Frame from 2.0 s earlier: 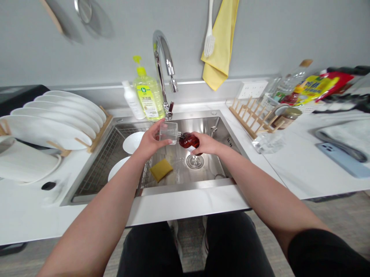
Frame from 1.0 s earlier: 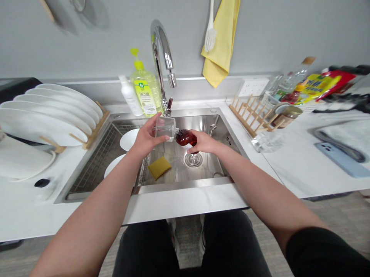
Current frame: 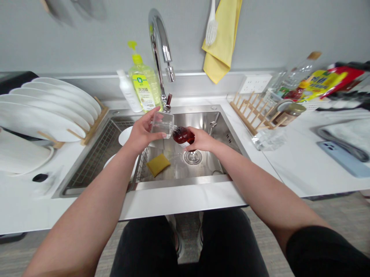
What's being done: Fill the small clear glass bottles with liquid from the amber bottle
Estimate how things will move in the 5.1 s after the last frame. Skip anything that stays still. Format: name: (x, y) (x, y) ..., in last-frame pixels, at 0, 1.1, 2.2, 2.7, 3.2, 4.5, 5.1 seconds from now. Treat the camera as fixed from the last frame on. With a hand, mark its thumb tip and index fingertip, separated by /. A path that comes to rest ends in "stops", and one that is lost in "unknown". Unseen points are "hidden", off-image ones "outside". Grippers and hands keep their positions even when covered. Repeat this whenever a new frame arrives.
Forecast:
small clear square bottle: (164, 125) (164, 124) (166, 125) (167, 125) (167, 123) (175, 111) (177, 108)
left hand: (167, 137)/(160, 108) (168, 137)/(161, 108) (169, 137)/(164, 107) (168, 136)/(165, 107) (170, 135)/(167, 105) (176, 124)/(180, 93) (178, 121)/(183, 89)

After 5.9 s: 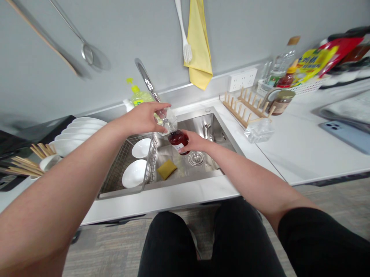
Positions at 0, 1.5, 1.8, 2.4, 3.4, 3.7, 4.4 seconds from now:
amber bottle with white label: (179, 142) (193, 167) (203, 191) stops
small clear square bottle: (167, 122) (135, 176) (138, 177) (133, 182) outside (172, 273) outside
white pump cap with tube: (87, 194) (87, 194) (87, 194) (87, 194) (79, 200) (82, 203) (161, 272)
left hand: (167, 131)/(170, 106) (141, 183)/(128, 168) (142, 185)/(133, 168) (140, 194)/(129, 174) (65, 207)/(43, 220) (71, 211)/(66, 212) outside
right hand: (180, 153)/(173, 137) (186, 189)/(189, 156) (196, 219)/(196, 177) (220, 211)/(222, 168) outside/(162, 256) outside/(173, 246) outside

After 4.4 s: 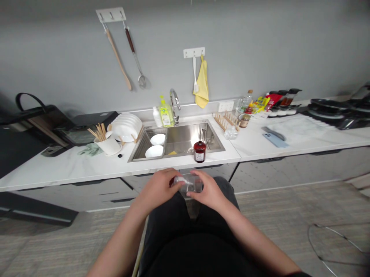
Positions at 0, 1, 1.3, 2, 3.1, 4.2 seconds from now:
small clear square bottle: (193, 184) (195, 184) (193, 182) (193, 181) (164, 169) hidden
white pump cap with tube: (178, 181) (187, 183) (187, 184) (187, 182) (161, 168) hidden
left hand: (183, 182)/(182, 181) (188, 186)/(195, 167) (185, 185)/(195, 173) (185, 183)/(191, 173) (166, 176)/(161, 164) unknown
right hand: (188, 193)/(189, 173) (190, 192)/(190, 174) (188, 191)/(189, 173) (189, 191)/(189, 172) (166, 181)/(165, 161) (201, 170)/(202, 169)

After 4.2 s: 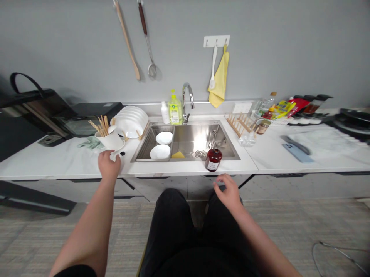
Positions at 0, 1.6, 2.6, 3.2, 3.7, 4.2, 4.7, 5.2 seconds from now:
small clear square bottle: (248, 139) (248, 139) (257, 160) (223, 222) (214, 213) (213, 209) (215, 219) (212, 211)
white pump cap with tube: hidden hidden (123, 154) (243, 239) (225, 217) (227, 222) (232, 228) (227, 220)
right hand: (215, 182)/(216, 182) (233, 158)/(234, 150) (254, 161)/(259, 156) (221, 236)/(215, 196) (209, 229)/(208, 195) (209, 228)/(208, 196) (211, 230)/(209, 195) (208, 226)/(207, 194)

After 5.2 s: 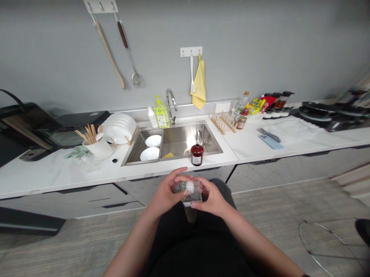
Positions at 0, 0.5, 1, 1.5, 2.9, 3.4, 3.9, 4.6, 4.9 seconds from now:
small clear square bottle: (193, 194) (190, 193) (191, 190) (192, 190) (191, 182) (188, 181) (185, 182) (174, 191) (167, 186)
white pump cap with tube: (189, 185) (182, 181) (182, 178) (182, 179) (99, 175) (100, 173) (99, 169) stops
left hand: (191, 192)/(189, 169) (186, 186)/(184, 172) (181, 180)/(182, 172) (183, 182)/(183, 174) (102, 171)/(98, 174) (105, 169)/(96, 172) (168, 191)/(164, 176) (178, 201)/(172, 184) (170, 194)/(165, 181)
right hand: (190, 207)/(190, 182) (188, 206)/(189, 183) (188, 201)/(190, 180) (189, 201)/(191, 180) (190, 192)/(193, 176) (188, 192)/(190, 175) (185, 193)/(186, 176) (195, 180)/(198, 170) (193, 164)/(204, 146)

